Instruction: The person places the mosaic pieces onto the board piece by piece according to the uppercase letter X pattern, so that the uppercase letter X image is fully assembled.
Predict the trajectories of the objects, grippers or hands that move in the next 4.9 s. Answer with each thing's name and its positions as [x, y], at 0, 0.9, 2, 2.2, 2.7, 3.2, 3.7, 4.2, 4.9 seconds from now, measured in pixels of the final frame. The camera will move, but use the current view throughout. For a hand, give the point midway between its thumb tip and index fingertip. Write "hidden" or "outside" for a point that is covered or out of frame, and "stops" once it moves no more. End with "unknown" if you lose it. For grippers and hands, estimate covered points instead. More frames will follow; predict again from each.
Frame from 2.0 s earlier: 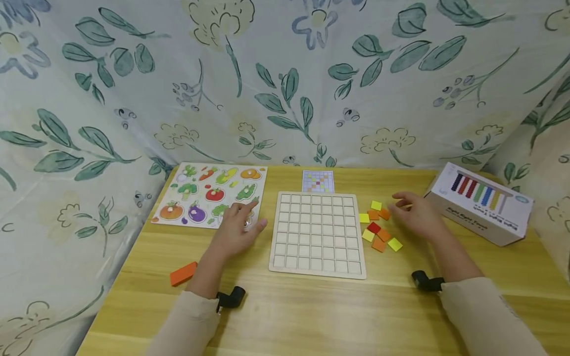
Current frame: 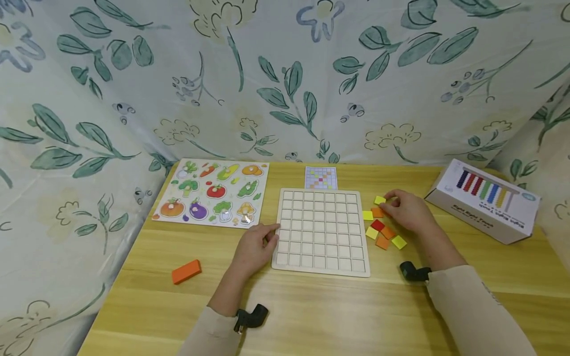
yellow square tile: [379, 200] [357, 197] [313, 203] [307, 204] [299, 204] stops
right hand: [388, 203] [365, 199] [320, 205] [313, 207] [305, 206] [303, 205] [303, 205] [313, 205] [358, 198]

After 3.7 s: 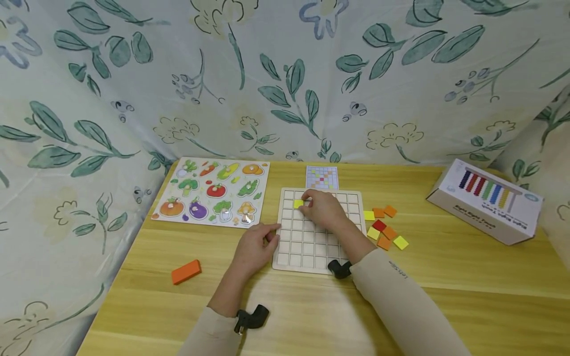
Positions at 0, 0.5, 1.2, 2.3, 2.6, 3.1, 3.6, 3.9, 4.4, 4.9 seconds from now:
orange square tile: [379, 213] [379, 213] [379, 213] [379, 213] [379, 213] [380, 210] [370, 206] [353, 207] [346, 207] [343, 207]
right hand: [305, 205] [314, 205] [360, 198] [387, 213] [388, 213] [388, 212] [378, 209] [362, 209] [354, 209] [352, 209]

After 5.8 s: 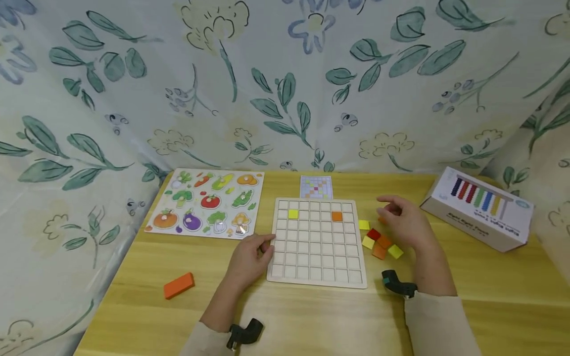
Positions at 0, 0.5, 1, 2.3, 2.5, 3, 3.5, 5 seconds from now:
yellow square tile: [364, 224] [364, 224] [364, 220] [350, 213] [341, 216] [321, 223] [305, 224] [304, 224]
right hand: [382, 205] [377, 221] [372, 222] [359, 216] [350, 219] [330, 226] [312, 227] [364, 210]

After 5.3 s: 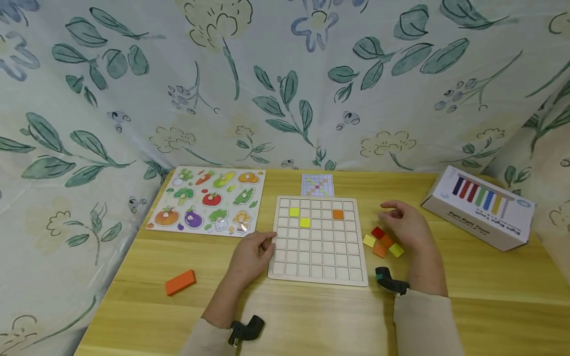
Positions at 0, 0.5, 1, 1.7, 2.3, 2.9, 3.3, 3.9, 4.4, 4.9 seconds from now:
orange square tile: hidden [386, 217] [384, 216] [379, 213] [356, 214] [334, 222] [329, 224] stops
right hand: [385, 211] [396, 220] [394, 219] [388, 214] [364, 215] [342, 222] [338, 224] stops

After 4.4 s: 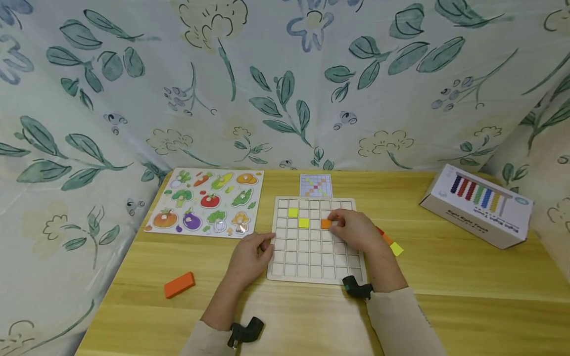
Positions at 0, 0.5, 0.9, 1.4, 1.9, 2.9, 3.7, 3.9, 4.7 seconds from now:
red square tile: [380, 230] [379, 231] [377, 231] [376, 232] [372, 225] [372, 223] [344, 222] [336, 224] [316, 235]
right hand: [334, 225] [336, 224] [356, 220] [382, 230] [379, 225] [381, 225] [353, 225] [345, 227] [324, 238]

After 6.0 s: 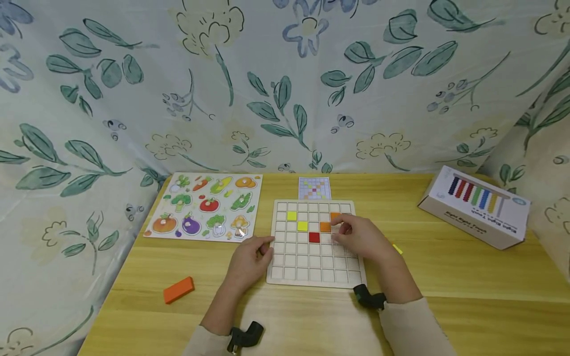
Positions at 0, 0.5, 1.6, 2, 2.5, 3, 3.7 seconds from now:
orange square tile: hidden hidden [380, 235] [381, 235] [379, 235] [377, 233] [358, 231]
right hand: [336, 232] [369, 225] [385, 232] [388, 237] [387, 238] [385, 236] [366, 234]

